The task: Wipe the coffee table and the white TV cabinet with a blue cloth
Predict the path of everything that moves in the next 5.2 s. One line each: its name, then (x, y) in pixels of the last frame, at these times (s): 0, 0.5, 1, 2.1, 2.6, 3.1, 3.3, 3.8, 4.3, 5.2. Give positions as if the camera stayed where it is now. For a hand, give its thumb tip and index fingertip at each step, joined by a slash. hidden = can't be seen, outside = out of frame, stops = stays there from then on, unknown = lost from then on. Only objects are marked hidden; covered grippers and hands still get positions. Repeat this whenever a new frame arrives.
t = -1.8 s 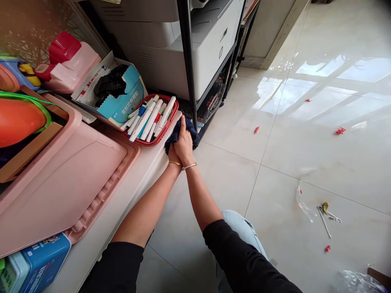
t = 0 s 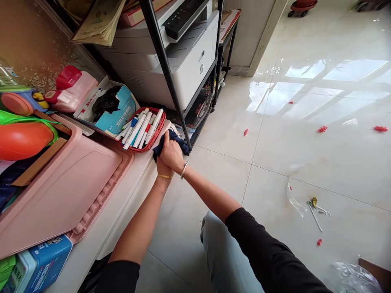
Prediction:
dark blue cloth: (172, 142) (166, 149) (171, 146) (171, 155) (170, 159) (175, 166) (168, 170) (171, 171) (171, 170) (175, 152)
right hand: (166, 147)/(168, 130) (163, 154)/(165, 136) (166, 152)/(163, 137) (175, 155)/(176, 145) (169, 159)/(172, 149) (182, 141)/(183, 143) (176, 135)/(180, 137) (184, 132)/(186, 135) (179, 159)/(180, 154) (175, 153)/(176, 152)

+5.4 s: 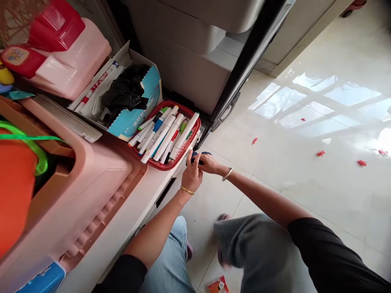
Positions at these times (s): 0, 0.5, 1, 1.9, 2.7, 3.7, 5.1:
dark blue cloth: (197, 156) (190, 172) (195, 174) (193, 156) (189, 161) stops
left hand: (198, 167)/(200, 151) (194, 174)/(195, 159) (195, 175)/(193, 175) (193, 164)/(192, 161) (190, 164)/(188, 165) stops
right hand: (195, 163)/(196, 164) (190, 172)/(185, 173) (199, 169)/(193, 170) (194, 151)/(196, 151) (187, 155)/(191, 158) (188, 158)/(191, 159) (189, 156)/(191, 156)

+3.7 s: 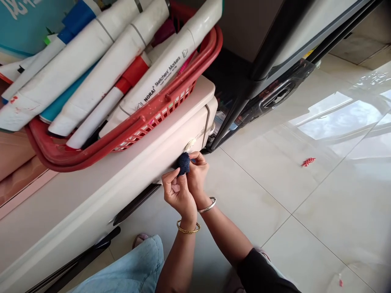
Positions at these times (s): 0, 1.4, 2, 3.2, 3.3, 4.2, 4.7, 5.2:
dark blue cloth: (183, 164) (182, 160) (180, 161) (183, 156) (184, 158) (189, 155) (195, 148) (200, 143)
left hand: (182, 172)/(180, 170) (179, 168)/(176, 167) (177, 169)/(173, 167) (185, 173)/(174, 163) (185, 172)/(175, 164) (196, 172)/(182, 159) (209, 173)/(188, 154) (222, 174)/(195, 149)
right hand: (184, 158)/(189, 162) (185, 154)/(190, 156) (181, 156)/(188, 163) (188, 151)/(191, 158) (186, 152)/(191, 159) (194, 147)/(198, 154) (197, 142)/(201, 149) (203, 134)/(208, 142)

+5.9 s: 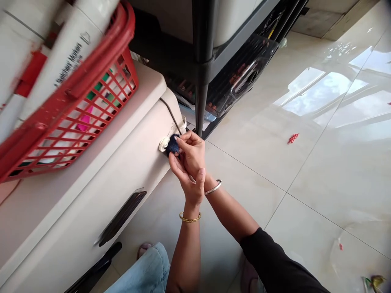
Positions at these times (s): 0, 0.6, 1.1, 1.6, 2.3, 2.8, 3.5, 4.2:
dark blue cloth: (173, 145) (175, 149) (171, 140) (171, 140) (165, 141) (165, 144) (175, 153) (174, 147)
left hand: (202, 168)/(172, 150) (200, 168)/(172, 149) (196, 169)/(172, 145) (197, 167)/(176, 139) (200, 173)/(183, 137) (197, 174)/(176, 140) (201, 167)/(175, 150) (197, 166)/(173, 149)

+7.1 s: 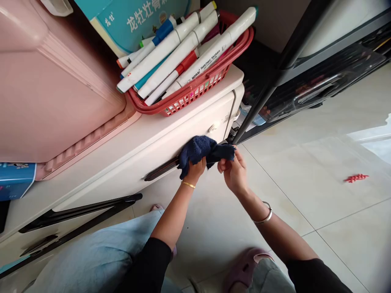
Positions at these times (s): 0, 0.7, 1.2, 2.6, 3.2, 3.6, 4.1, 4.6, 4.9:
dark blue cloth: (202, 152) (208, 151) (196, 161) (211, 139) stops
right hand: (230, 149)/(228, 156) (235, 137)/(233, 144) (226, 130)/(230, 129) (223, 131)/(227, 133) (224, 130)/(227, 133) (223, 128)/(227, 131) (223, 127)/(227, 131) (223, 131)/(227, 130) (223, 130)/(227, 130)

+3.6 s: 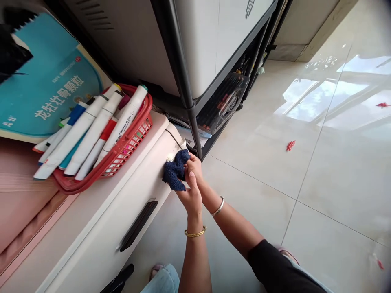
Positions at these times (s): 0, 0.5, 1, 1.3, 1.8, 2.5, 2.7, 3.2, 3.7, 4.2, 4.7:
dark blue cloth: (175, 171) (175, 170) (176, 169) (176, 170) (177, 167) (178, 168) (179, 168) (178, 165) (180, 167) (179, 165) (177, 159)

